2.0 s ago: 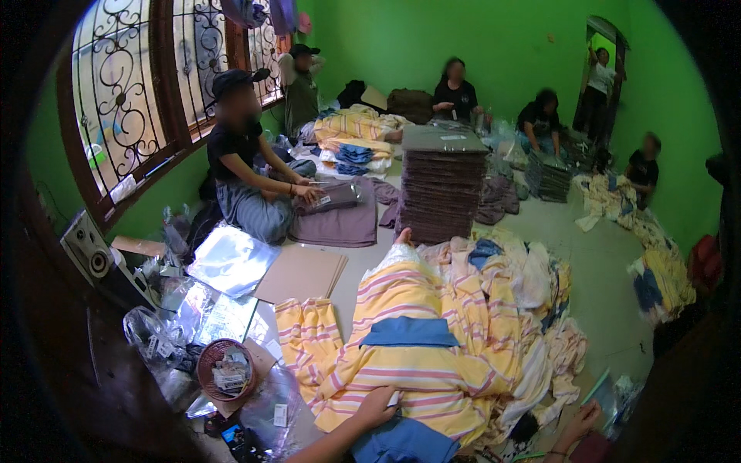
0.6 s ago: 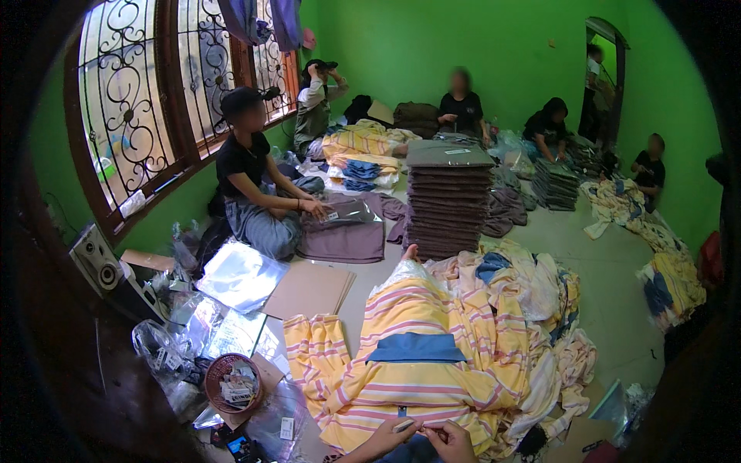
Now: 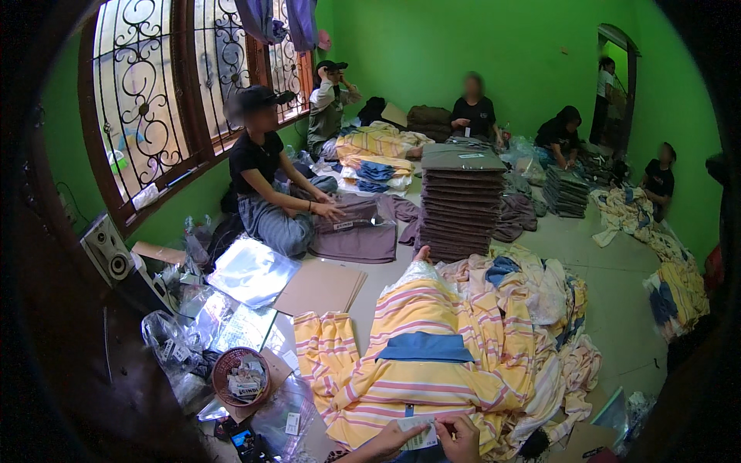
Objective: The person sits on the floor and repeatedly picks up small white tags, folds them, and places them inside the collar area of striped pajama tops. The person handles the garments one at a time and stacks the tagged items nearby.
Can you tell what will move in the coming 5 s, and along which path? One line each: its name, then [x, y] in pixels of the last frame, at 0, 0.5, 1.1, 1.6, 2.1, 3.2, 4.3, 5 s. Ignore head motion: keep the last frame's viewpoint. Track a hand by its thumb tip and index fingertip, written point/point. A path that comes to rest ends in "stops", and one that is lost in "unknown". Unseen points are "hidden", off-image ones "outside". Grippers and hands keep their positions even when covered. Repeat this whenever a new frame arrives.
stack of small white tags: [411, 424] [406, 424] [406, 426] [403, 425] [398, 427] [388, 420] [396, 427] [401, 427]
left hand: [423, 425]/[428, 420] [425, 426]/[422, 416] [426, 426]/[425, 419] [423, 426]/[422, 420] [409, 428]/[417, 425] [410, 422]/[408, 423] [414, 430]/[415, 428] [418, 430]/[420, 426]
right hand: [438, 424]/[441, 420] [437, 421]/[440, 418] [437, 420]/[441, 418] [432, 420]/[438, 419] [432, 427]/[435, 424] [428, 427]/[423, 420] stops

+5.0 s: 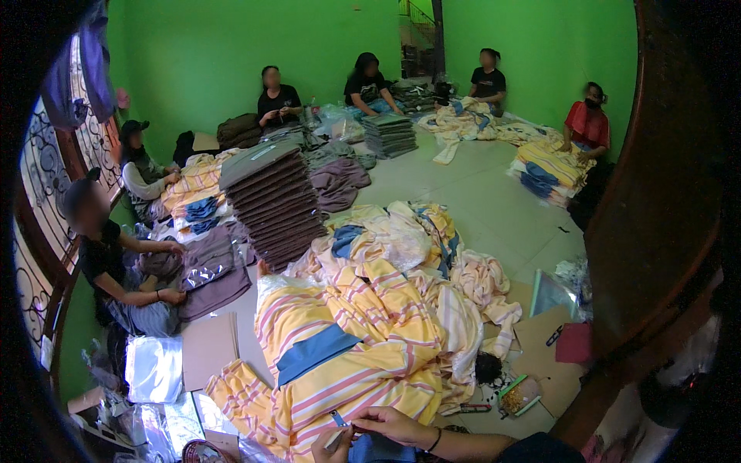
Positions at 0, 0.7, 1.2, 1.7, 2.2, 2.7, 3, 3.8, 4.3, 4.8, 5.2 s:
stack of small white tags: [333, 439] [333, 439] [333, 440] [344, 445] [347, 448] [356, 447] [366, 450] [355, 448] [352, 448] [337, 449] [342, 444]
white hang tag: hidden hidden hidden hidden hidden [383, 439] [384, 438] [370, 439] [370, 440] [361, 443] [363, 435]
left hand: [349, 434]/[350, 429] [350, 433]/[349, 429] [350, 433]/[351, 432] [362, 438]/[360, 437] [367, 450]/[374, 441] [376, 447]/[379, 434] [385, 449]/[384, 443] [369, 445]/[370, 429] [371, 445]/[368, 431] [357, 443]/[361, 432] [361, 437]/[362, 424]
right hand: [357, 424]/[348, 424] [356, 423]/[348, 425] [357, 426]/[349, 426] [367, 431]/[364, 435] [365, 440]/[363, 436] [507, 385]/[512, 384] [513, 393]/[520, 396] [517, 387]/[520, 391] [518, 383]/[516, 385] [522, 373]/[522, 380] [464, 375]/[461, 379]

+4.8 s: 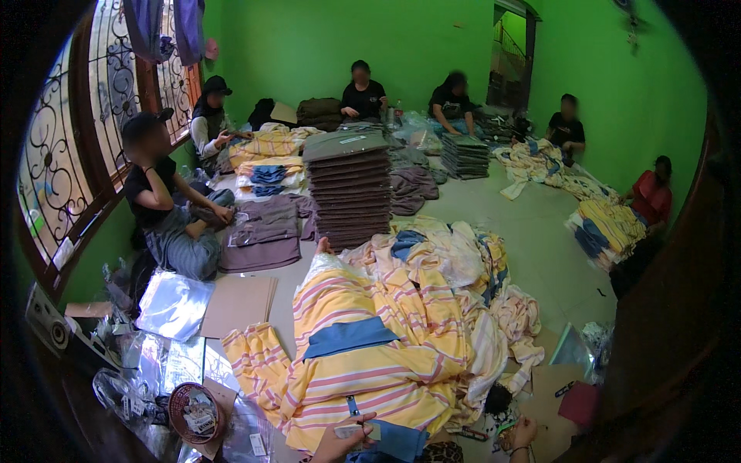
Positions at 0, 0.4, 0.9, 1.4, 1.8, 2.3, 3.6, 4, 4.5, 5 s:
stack of small white tags: [347, 431] [356, 427] [373, 428] [363, 433] [363, 435] [363, 429] [319, 386] [325, 400] [360, 421] [354, 418]
white hang tag: [373, 431] [379, 423] [393, 420] [387, 426] [388, 423] [389, 419] [349, 371] [349, 389] [367, 411] [365, 408]
left hand: [371, 429]/[376, 421] [378, 424]/[380, 414] [394, 429]/[393, 412] [386, 434]/[387, 418] [388, 441]/[388, 430] [385, 428]/[386, 415] [337, 375]/[334, 361] [343, 392]/[341, 380] [378, 415]/[374, 413] [368, 411]/[363, 398]
right hand: [525, 415]/[522, 422] [480, 397]/[476, 400] [401, 433]/[399, 428] [394, 442]/[391, 437] [392, 444]/[391, 440] [390, 437]/[391, 433] [365, 379]/[364, 373] [442, 403]/[446, 403] [384, 420]/[386, 413] [378, 420]/[376, 414]

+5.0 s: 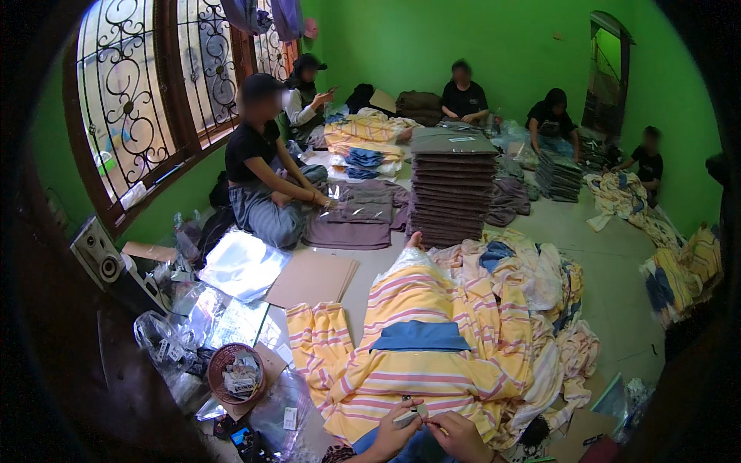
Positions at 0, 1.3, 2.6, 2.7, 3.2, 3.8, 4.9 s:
stack of small white tags: [405, 419] [400, 419] [399, 439] [399, 442] outside outside [380, 438]
white hang tag: [421, 412] [394, 439] [410, 434] [412, 432] [437, 417] stops
left hand: [422, 415]/[422, 401] [413, 423]/[428, 410] [406, 442]/[407, 424] [411, 449]/[410, 431] outside/[406, 454] outside/[406, 459] [402, 447]/[398, 434]
right hand: [432, 426]/[433, 421] [435, 429]/[436, 424] [443, 409]/[446, 404] [461, 391]/[464, 387] [421, 436]/[425, 432] [417, 442]/[415, 437] [409, 440]/[410, 435]

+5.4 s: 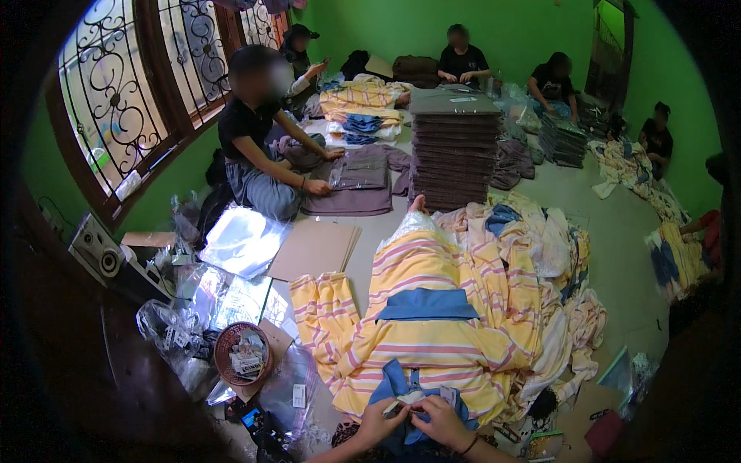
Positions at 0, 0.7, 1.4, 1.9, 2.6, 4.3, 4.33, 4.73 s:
stack of small white tags: [391, 407] [385, 410] [397, 400] [405, 392] stops
yellow striped top with blue collar: [416, 384] [416, 385] [426, 334] [423, 341] stops
left hand: [408, 409]/[404, 408] [402, 418]/[402, 410] [382, 322]/[377, 304] [414, 394]/[409, 376] [412, 395]/[413, 381] [417, 392]/[416, 381] stops
right hand: [412, 418]/[416, 409] [418, 439]/[420, 419] [477, 319]/[482, 305] [532, 410]/[544, 407] [566, 401]/[563, 404] [565, 408]/[567, 407] [568, 406]/[569, 405] [580, 398]/[586, 395]

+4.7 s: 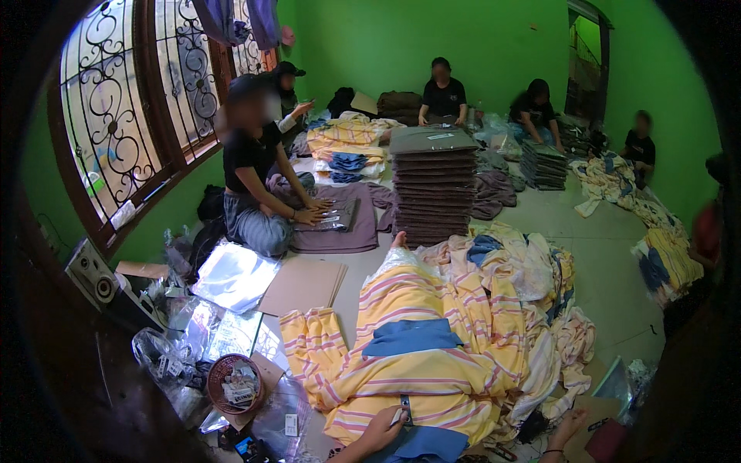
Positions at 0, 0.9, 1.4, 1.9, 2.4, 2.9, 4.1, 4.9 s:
stack of small white tags: [396, 417] [393, 416] [423, 421] [373, 402] [402, 417] [407, 419] [392, 417] [389, 417]
left hand: [406, 417]/[405, 408] [400, 417]/[400, 413] [442, 418]/[442, 408] [392, 394]/[395, 396] [418, 413]/[417, 412] [413, 421]/[419, 414] [408, 416]/[411, 414] [409, 416]/[411, 414]
right hand: [575, 411]/[580, 408] [588, 404]/[594, 398] [445, 415]/[442, 405] [470, 405]/[463, 396] [435, 417]/[434, 404] [431, 415]/[434, 411] [424, 414]/[429, 408] [422, 415]/[426, 412]

